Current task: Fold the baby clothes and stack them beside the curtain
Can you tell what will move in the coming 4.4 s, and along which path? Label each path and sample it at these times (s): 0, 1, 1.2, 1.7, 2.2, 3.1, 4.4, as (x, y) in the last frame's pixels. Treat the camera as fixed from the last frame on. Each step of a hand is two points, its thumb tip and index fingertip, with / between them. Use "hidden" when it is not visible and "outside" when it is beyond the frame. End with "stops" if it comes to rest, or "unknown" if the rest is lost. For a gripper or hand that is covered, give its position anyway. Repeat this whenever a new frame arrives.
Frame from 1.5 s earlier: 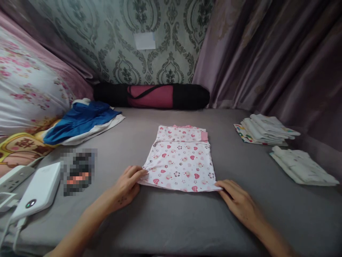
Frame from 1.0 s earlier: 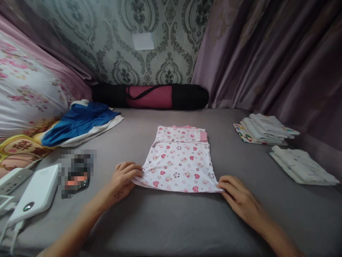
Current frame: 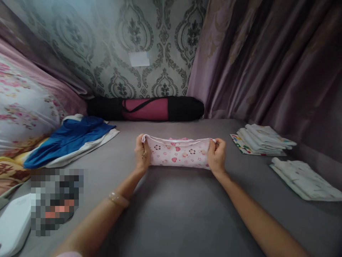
white baby garment with pink print: (179, 153) (179, 150) (178, 150) (177, 150) (179, 165) (180, 167) (182, 166)
left hand: (145, 139)/(147, 137) (155, 142)/(150, 148) (154, 151)/(150, 154) (159, 156)/(154, 161) (154, 174)/(145, 183) (152, 169)/(153, 164) (168, 163)/(169, 154)
right hand: (212, 141)/(213, 140) (204, 138)/(201, 143) (211, 142)/(207, 148) (201, 161)/(206, 166) (208, 178)/(219, 184) (206, 158)/(208, 158) (171, 166)/(170, 155)

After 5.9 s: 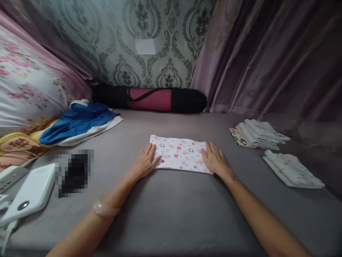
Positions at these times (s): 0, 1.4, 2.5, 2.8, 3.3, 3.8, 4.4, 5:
left hand: (160, 157)/(155, 146) (91, 172)/(81, 169) (156, 166)/(159, 160) (156, 166)/(159, 160) (153, 164)/(156, 158) (139, 156)/(142, 154) (142, 158)/(145, 155) (157, 169)/(160, 163)
right hand: (201, 150)/(205, 142) (191, 152)/(194, 143) (174, 152)/(175, 143) (165, 147)/(167, 139) (155, 144)/(158, 138) (147, 148)/(149, 140) (150, 164)/(151, 151) (192, 158)/(194, 147)

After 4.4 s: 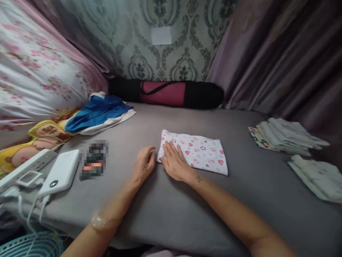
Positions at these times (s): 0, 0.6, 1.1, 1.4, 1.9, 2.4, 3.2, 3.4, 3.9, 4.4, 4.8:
white baby garment with pink print: (192, 151) (192, 151) (194, 152) (193, 152) (194, 150) (182, 148) (174, 147) stops
left hand: (155, 153)/(157, 149) (169, 164)/(172, 159) (175, 149)/(178, 145) (189, 146)/(192, 144) (192, 147)/(191, 139) (190, 150)/(190, 142) (157, 138)/(162, 147) (160, 139)/(161, 151) (163, 147)/(160, 150) (156, 146)/(157, 142) (149, 141)/(151, 139)
right hand: (163, 159)/(164, 146) (206, 157)/(208, 146) (221, 153)/(222, 158) (218, 150)/(224, 158) (219, 147)/(213, 146) (193, 133)/(193, 132) (163, 137)/(165, 137) (165, 138)/(165, 141) (165, 136)/(164, 132) (162, 138)/(164, 131) (152, 152)/(154, 141)

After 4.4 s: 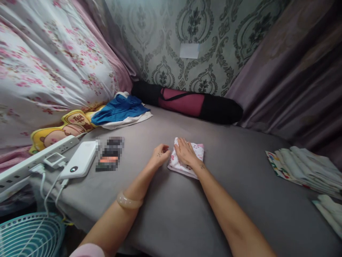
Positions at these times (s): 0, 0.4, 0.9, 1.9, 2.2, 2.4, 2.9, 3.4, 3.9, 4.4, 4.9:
white baby garment with pink print: (186, 158) (187, 157) (187, 157) (188, 159) (189, 159) (189, 159) (187, 154) (191, 150) (200, 157) (197, 155) (197, 155)
left hand: (168, 152)/(169, 148) (163, 146)/(164, 144) (175, 152)/(177, 147) (180, 151)/(174, 157) (181, 152)/(176, 156) (183, 152)/(178, 155) (187, 142)/(179, 136) (199, 140)/(201, 131) (201, 141)/(203, 136) (215, 156)/(208, 146) (199, 143)/(192, 136)
right hand: (176, 146)/(178, 139) (165, 158)/(167, 147) (185, 156)/(188, 146) (221, 157)/(214, 154) (223, 159)/(215, 156) (222, 160)/(216, 156) (222, 160)/(216, 157) (221, 160)/(216, 157) (221, 160)/(216, 157) (225, 160)/(217, 157) (224, 160)/(217, 158)

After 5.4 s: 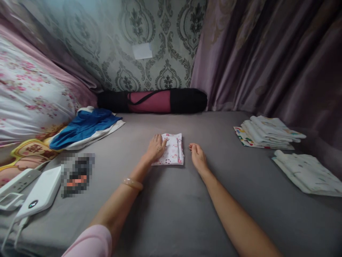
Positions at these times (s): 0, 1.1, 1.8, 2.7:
white baby garment with pink print: (169, 149) (169, 149) (167, 150) (289, 168)
left hand: (166, 141)/(162, 136) (186, 161)/(183, 148) (157, 144)/(150, 141) (172, 152)/(170, 152)
right hand: (194, 145)/(189, 145) (192, 146)/(187, 145) (170, 146)/(176, 145) (298, 158)/(301, 152)

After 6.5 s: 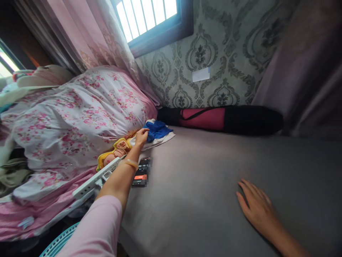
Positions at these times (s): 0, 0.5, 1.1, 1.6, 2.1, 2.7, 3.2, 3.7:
blue Pepsi shirt: (156, 130) (184, 142) (220, 159) (231, 150) (229, 187) (222, 191) (220, 188) (223, 190)
left hand: (148, 132)/(149, 130) (188, 123)/(187, 120) (228, 139)/(228, 123) (208, 141)/(209, 130) (223, 164)/(223, 165) (234, 164)/(230, 164) (235, 169)/(236, 163) (236, 164)/(238, 166)
right hand: (239, 194)/(238, 185) (239, 194)/(237, 185) (229, 172)/(226, 165) (316, 138)/(293, 144) (274, 173)/(275, 180) (247, 178)/(237, 169) (243, 172)/(241, 171) (242, 171)/(236, 165)

